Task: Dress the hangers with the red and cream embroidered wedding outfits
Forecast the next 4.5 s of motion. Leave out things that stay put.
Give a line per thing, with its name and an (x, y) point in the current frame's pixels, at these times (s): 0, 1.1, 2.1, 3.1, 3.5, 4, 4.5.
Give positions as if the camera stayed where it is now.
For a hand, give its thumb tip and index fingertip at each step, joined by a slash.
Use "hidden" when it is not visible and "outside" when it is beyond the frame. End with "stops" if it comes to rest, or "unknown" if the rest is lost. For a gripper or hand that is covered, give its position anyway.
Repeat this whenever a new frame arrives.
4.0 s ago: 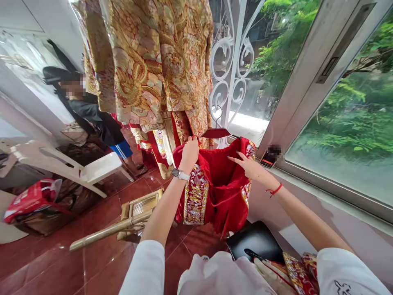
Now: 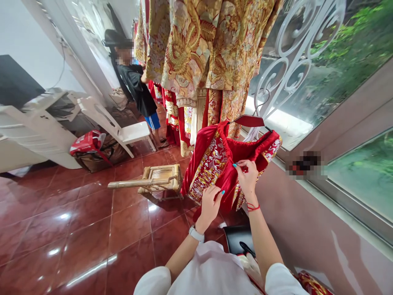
red embroidered pleated skirt: (226, 166) (227, 168) (227, 165) (228, 168) (236, 163) (236, 163) (234, 166)
left hand: (220, 191)/(223, 194) (219, 195)/(218, 199) (216, 125)/(207, 130) (203, 145)/(212, 128) (201, 141)/(210, 126) (241, 167)/(237, 159) (231, 169)/(233, 173)
right hand: (237, 164)/(238, 168) (257, 158)/(263, 152) (272, 146)/(274, 133) (266, 151)/(273, 131) (287, 150)/(282, 133) (280, 154)/(283, 136) (276, 167)/(289, 153)

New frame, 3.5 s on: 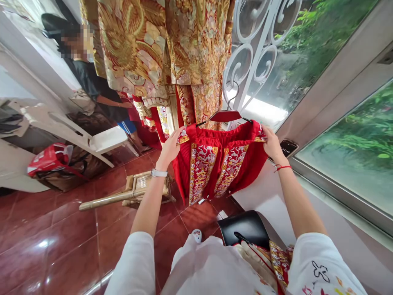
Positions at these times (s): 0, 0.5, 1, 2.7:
red embroidered pleated skirt: (217, 162) (218, 162) (216, 166) (211, 174)
left hand: (177, 145)/(185, 126) (223, 166)/(219, 157) (214, 169)/(217, 172) (191, 240)/(188, 256)
right hand: (265, 143)/(259, 125) (260, 147)/(261, 128) (255, 163)/(266, 146) (218, 141)/(216, 145)

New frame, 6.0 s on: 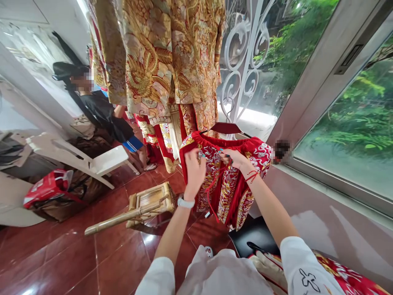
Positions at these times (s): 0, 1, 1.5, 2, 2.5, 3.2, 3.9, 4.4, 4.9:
left hand: (204, 157)/(203, 153) (195, 145)/(195, 141) (230, 174)/(226, 184) (229, 177)/(224, 189) (223, 180)/(219, 191) (232, 184)/(224, 194) (220, 170)/(223, 180) (219, 164)/(221, 164) (224, 162)/(219, 156)

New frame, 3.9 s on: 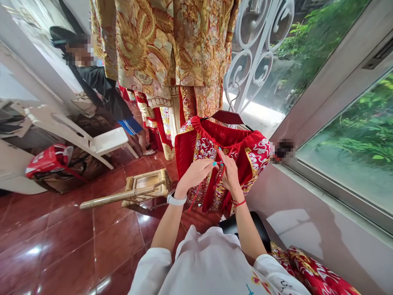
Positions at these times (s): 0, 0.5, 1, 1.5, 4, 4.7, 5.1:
red embroidered pleated skirt: (221, 164) (221, 164) (222, 164) (221, 164) (213, 161) (219, 159) (217, 161)
left hand: (215, 163)/(217, 173) (215, 157)/(217, 157) (221, 155)/(216, 148) (217, 155)/(217, 151) (155, 174)/(153, 173) (225, 144)/(223, 146) (219, 138)/(222, 133)
right hand: (221, 164)/(217, 151) (227, 160)/(219, 166) (223, 163)/(218, 168) (222, 165)/(218, 171) (243, 149)/(240, 135) (242, 128)/(241, 126) (245, 127)/(236, 129)

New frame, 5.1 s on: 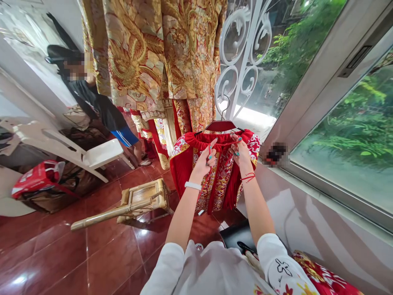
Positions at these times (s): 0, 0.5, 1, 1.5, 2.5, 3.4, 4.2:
red embroidered pleated skirt: (213, 170) (214, 173) (215, 172) (216, 170) (212, 172) (212, 172) (222, 175)
left hand: (213, 146)/(216, 142) (220, 150)/(225, 146) (207, 146)/(207, 149) (212, 147)/(206, 150) (189, 148)/(187, 134) (183, 145)/(183, 136) (184, 142)/(184, 139)
right hand: (238, 134)/(229, 137) (220, 149)/(217, 151) (241, 140)/(235, 145) (237, 140)/(240, 149) (248, 145)/(248, 131) (248, 155)/(248, 139) (264, 157)/(259, 154)

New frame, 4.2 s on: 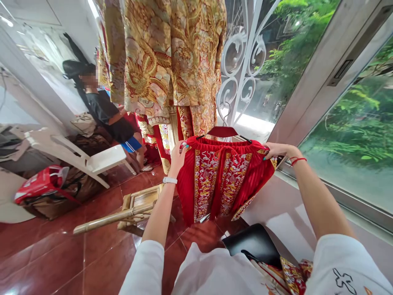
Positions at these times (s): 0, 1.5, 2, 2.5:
red embroidered pleated skirt: (223, 176) (213, 165) stops
red embroidered wedding jacket: (297, 276) hidden hidden (316, 276)
left hand: (187, 145)/(187, 142) (180, 248)/(180, 247) (203, 223)/(209, 218) (267, 268)/(264, 252)

